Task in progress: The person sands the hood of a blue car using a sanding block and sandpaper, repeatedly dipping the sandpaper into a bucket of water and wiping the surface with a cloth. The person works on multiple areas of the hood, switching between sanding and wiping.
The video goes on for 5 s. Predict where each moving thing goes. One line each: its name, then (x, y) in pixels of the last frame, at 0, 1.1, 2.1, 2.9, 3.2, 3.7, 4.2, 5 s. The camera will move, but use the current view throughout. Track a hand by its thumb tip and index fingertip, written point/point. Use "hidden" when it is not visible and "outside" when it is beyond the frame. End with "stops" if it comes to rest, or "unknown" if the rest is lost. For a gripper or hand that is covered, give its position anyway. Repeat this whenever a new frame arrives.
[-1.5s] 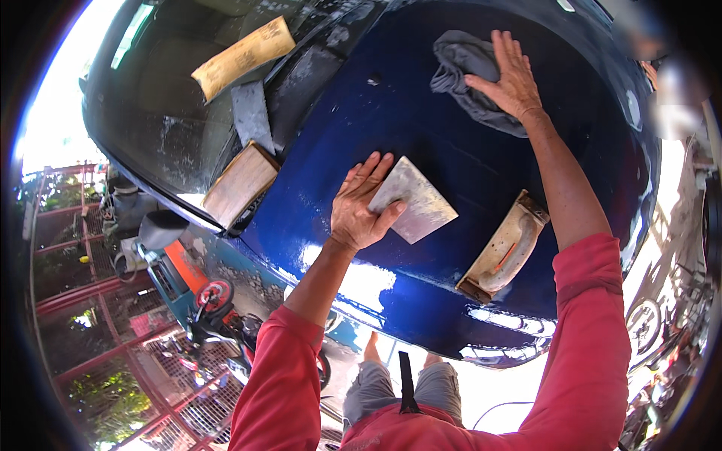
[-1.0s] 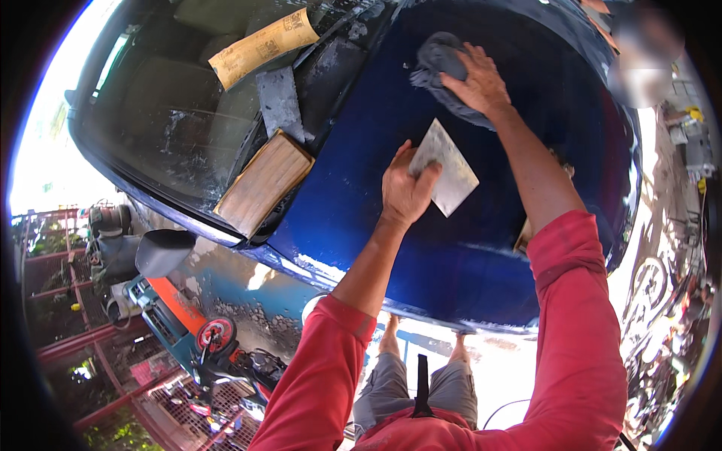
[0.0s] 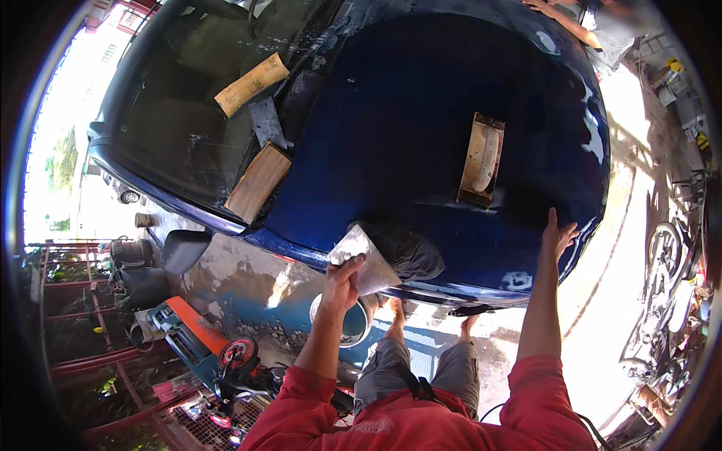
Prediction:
flat metal scraper blade: (365, 260) (451, 58) (442, 243) (366, 247) (333, 212) (331, 200) (328, 202) (323, 192)
left hand: (357, 257)/(356, 247) (453, 50)/(449, 45) (441, 232)/(437, 230) (350, 237)/(352, 230) (323, 208)/(317, 193) (319, 191)/(317, 176) stops
right hand: (551, 206)/(575, 222) (563, 196)/(580, 234) (563, 184)/(579, 214) (377, 245)/(376, 258) (345, 208)/(349, 217) (343, 199)/(346, 201) (340, 201)/(341, 205) (336, 199)/(335, 205)

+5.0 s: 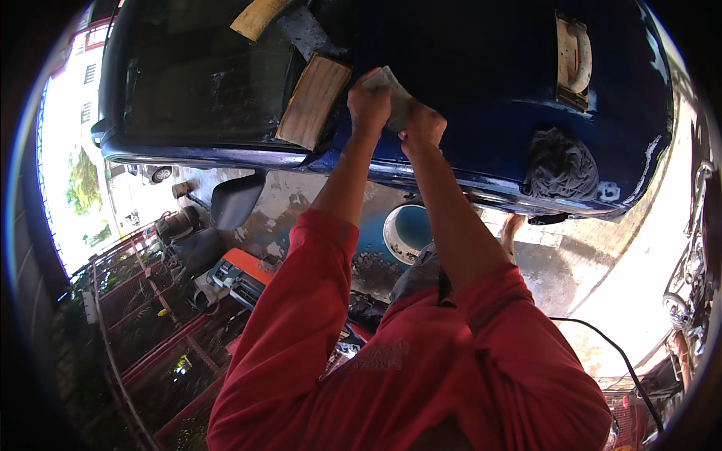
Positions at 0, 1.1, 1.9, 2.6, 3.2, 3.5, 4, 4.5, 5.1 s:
flat metal scraper blade: (395, 97) (413, 104) (417, 83) (419, 107) (409, 116) (418, 105) (423, 103) (414, 75) (418, 80)
left hand: (387, 92)/(382, 74) (406, 84)/(400, 70) (406, 69)/(398, 52) (409, 100)/(404, 79) (405, 97)/(399, 80) (415, 87)/(409, 72) (406, 96)/(397, 77) (403, 68)/(398, 52) (408, 71)/(402, 55)
right hand: (412, 103)/(409, 110) (429, 102)/(427, 108) (435, 81)/(436, 85) (430, 109)/(425, 112) (427, 106)/(423, 107) (434, 102)/(431, 104) (433, 99)/(429, 101) (425, 79)/(423, 84) (430, 80)/(425, 84)

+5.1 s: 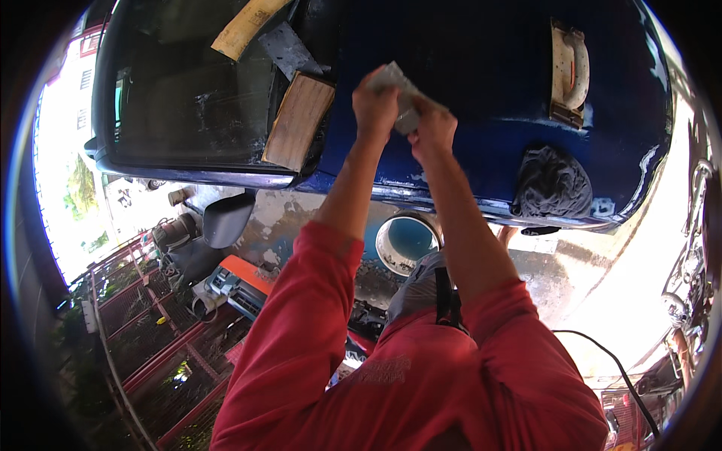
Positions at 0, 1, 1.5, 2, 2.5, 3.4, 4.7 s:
flat metal scraper blade: (404, 98) (406, 90) (395, 151) (374, 144) (396, 133) (452, 100) (422, 142)
left hand: (394, 90)/(387, 71) (395, 71)/(387, 53) (390, 137)/(387, 129) (379, 133)/(375, 123) (406, 120)/(404, 111) (440, 105)/(433, 94) (417, 140)/(416, 128)
right hand: (417, 98)/(412, 102) (421, 90)/(416, 93) (410, 145)/(405, 154) (396, 137)/(391, 144) (416, 131)/(412, 136) (457, 98)/(460, 112) (452, 158)/(463, 143)

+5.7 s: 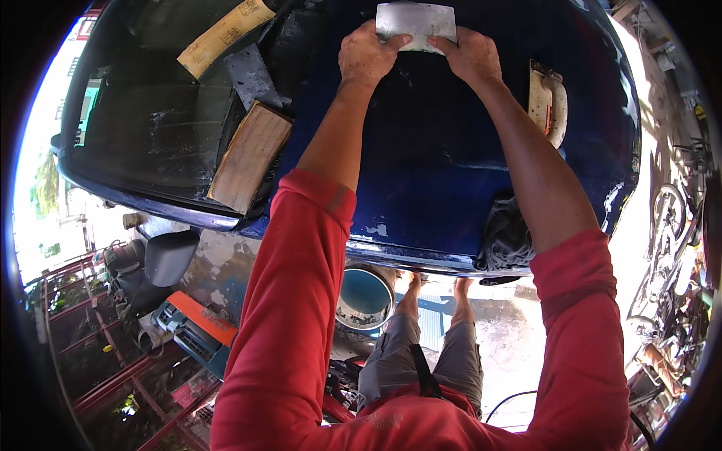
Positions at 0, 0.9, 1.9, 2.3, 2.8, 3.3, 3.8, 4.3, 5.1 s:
flat metal scraper blade: (415, 25) (414, 30) (413, 65) (410, 125) (404, 234) (425, 61) (426, 46) (426, 80) (388, 288)
left hand: (410, 39)/(387, 33) (409, 39)/(381, 45) (407, 82)/(383, 91) (407, 137)/(383, 146) (399, 238)/(382, 231) (415, 81)/(388, 79) (413, 58)/(392, 63) (413, 98)/(396, 111) (389, 296)/(381, 265)
right hand: (428, 41)/(449, 41) (429, 37)/(448, 45) (429, 80)/(447, 88) (430, 134)/(450, 143) (425, 241)/(443, 234) (441, 80)/(460, 80) (435, 60)/(458, 65) (436, 97)/(460, 106) (410, 282)/(415, 265)

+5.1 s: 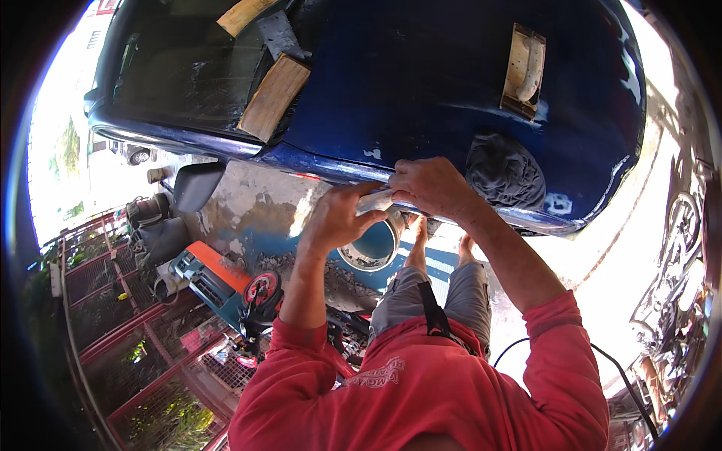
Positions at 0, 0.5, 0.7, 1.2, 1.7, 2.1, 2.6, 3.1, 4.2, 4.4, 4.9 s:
flat metal scraper blade: (376, 200) (389, 143) (369, 120) (341, 87) (359, 48) (352, 91) (342, 178) (418, 184) (481, 2) stops
sanding block with handle: (523, 71) (523, 71) (523, 71) (523, 71) (523, 71) (523, 71) (523, 71) (523, 71) (500, 62) (394, 90) (319, 146)
left hand: (376, 207)/(371, 180) (373, 135)/(374, 132) (359, 117)/(355, 111) (337, 76)/(327, 62) (361, 32)/(361, 19) (354, 82)/(349, 78) (340, 171)/(336, 166) (407, 178)/(397, 174) (497, 50)/(468, 37) (383, 75)/(353, 81) (323, 128)/(305, 128)
right hand: (395, 196)/(400, 182) (393, 145)/(394, 158) (372, 132)/(377, 143) (587, 115)/(608, 151) unknown

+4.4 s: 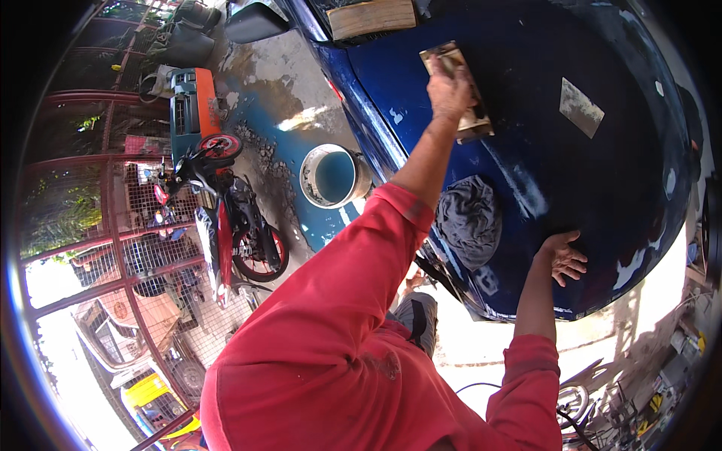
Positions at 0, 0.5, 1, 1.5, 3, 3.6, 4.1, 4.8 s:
sanding block with handle: (457, 92) (367, 76) (369, 94) (371, 101) (378, 123) (397, 149) (381, 127) (394, 152)
left hand: (460, 76)/(437, 60) (383, 68)/(371, 56) (385, 88)/(382, 79) (387, 96)/(381, 87) (380, 95)/(378, 88) (404, 149)/(406, 140) (396, 129)/(393, 118) (401, 151)/(403, 139)

